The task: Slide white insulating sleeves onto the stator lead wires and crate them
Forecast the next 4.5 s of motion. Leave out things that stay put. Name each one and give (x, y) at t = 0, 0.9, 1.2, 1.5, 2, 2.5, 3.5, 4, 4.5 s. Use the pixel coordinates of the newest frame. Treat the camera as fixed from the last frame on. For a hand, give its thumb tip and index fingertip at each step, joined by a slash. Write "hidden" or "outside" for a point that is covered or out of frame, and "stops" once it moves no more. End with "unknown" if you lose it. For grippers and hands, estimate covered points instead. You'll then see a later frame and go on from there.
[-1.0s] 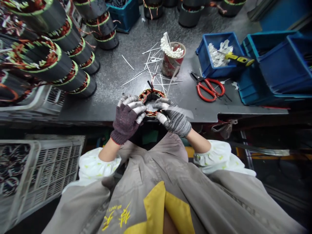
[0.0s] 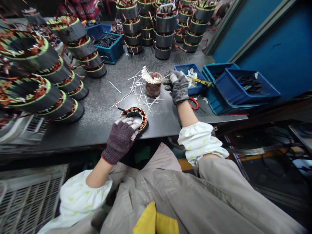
white insulating sleeve: hidden hidden (146, 109) (148, 131) (148, 131) (145, 132) (143, 126) (141, 122) (140, 121)
left hand: (135, 131)/(140, 125) (141, 126)/(140, 124) (138, 128)/(141, 123) (136, 128)/(141, 122) (139, 128)/(141, 122) stops

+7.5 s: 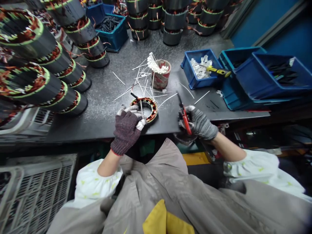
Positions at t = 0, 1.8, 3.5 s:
copper-wound stator: (145, 110) (139, 109) outside
left hand: (143, 120)/(143, 120) (151, 123)/(156, 112) (44, 79)/(14, 68)

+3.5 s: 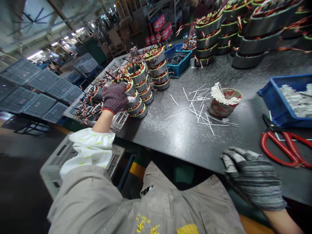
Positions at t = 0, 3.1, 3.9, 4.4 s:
copper-wound stator: (155, 56) (175, 51) (194, 121) (192, 121)
stack of three stators: (159, 76) (179, 81) (186, 82) (181, 85)
left hand: (134, 97)/(124, 91) (182, 52)/(170, 50) (199, 127)/(197, 118) (186, 69)/(179, 80)
right hand: (227, 158)/(222, 153) (227, 154)/(226, 150) (230, 154)/(227, 148) (188, 134)/(188, 123)

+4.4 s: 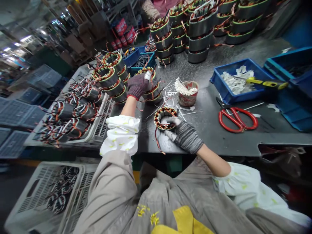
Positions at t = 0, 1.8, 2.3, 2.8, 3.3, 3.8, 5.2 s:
copper-wound stator: (166, 118) (172, 134) (173, 133) (169, 133) (171, 129) stops
stack of three stators: (150, 88) (159, 93) stops
white insulating sleeve: hidden hidden hidden hidden hidden (202, 95) (184, 148)
left hand: (149, 73)/(147, 84) (148, 137)/(148, 130) (170, 146)/(170, 135) (170, 144)/(164, 129) (172, 141)/(175, 135) (172, 141)/(175, 134) (174, 140)/(175, 134)
right hand: (165, 131)/(163, 121) (199, 132)/(194, 125) (200, 128)/(206, 131) (166, 148)/(171, 142) (198, 96)/(196, 96) (199, 105)/(198, 100) (198, 165)/(188, 166)

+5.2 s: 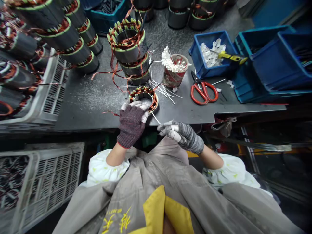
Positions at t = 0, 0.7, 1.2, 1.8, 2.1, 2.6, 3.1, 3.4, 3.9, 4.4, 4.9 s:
copper-wound stator: (144, 101) (144, 100) (143, 100) (143, 101) (142, 101) (142, 101) (148, 106) (147, 106) (142, 108) (142, 107) (142, 104)
white insulating sleeve: (156, 118) (149, 110) (152, 108) (155, 110) (154, 108) (149, 109) hidden hidden hidden hidden hidden
white insulating sleeve: hidden hidden hidden hidden hidden hidden hidden hidden hidden (194, 62) (158, 120)
left hand: (147, 113)/(149, 106) (145, 108)/(145, 97) (149, 113)/(151, 107) (151, 115)/(153, 107) (151, 114)/(152, 107) (145, 116)/(146, 108) (149, 120)/(151, 114) (145, 118)/(145, 114) (146, 123)/(153, 118) (145, 119)/(151, 113) (145, 116)/(148, 112)
right hand: (167, 132)/(158, 135) (157, 121)/(149, 120) (151, 110)/(153, 111) (153, 112)/(153, 111) (150, 112)/(154, 116) (152, 110)/(150, 113) (162, 97)/(155, 102) (153, 114)/(151, 113) (151, 108)/(150, 106) (215, 45)/(203, 48) (167, 144)/(164, 145)

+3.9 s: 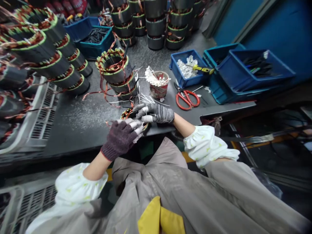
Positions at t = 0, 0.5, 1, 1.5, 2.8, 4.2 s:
white insulating sleeve: hidden (173, 77) (150, 130) (144, 129) (145, 128) hidden
left hand: (140, 134)/(145, 129) (139, 131)/(144, 125) (138, 129)/(141, 124) (137, 126)/(136, 118) (142, 133)/(145, 125) (126, 132)/(130, 131)
right hand: (143, 120)/(142, 118) (186, 64)/(179, 67) (162, 152)/(159, 153) (146, 126)/(147, 125) (141, 129)/(143, 127) (138, 122)/(136, 124)

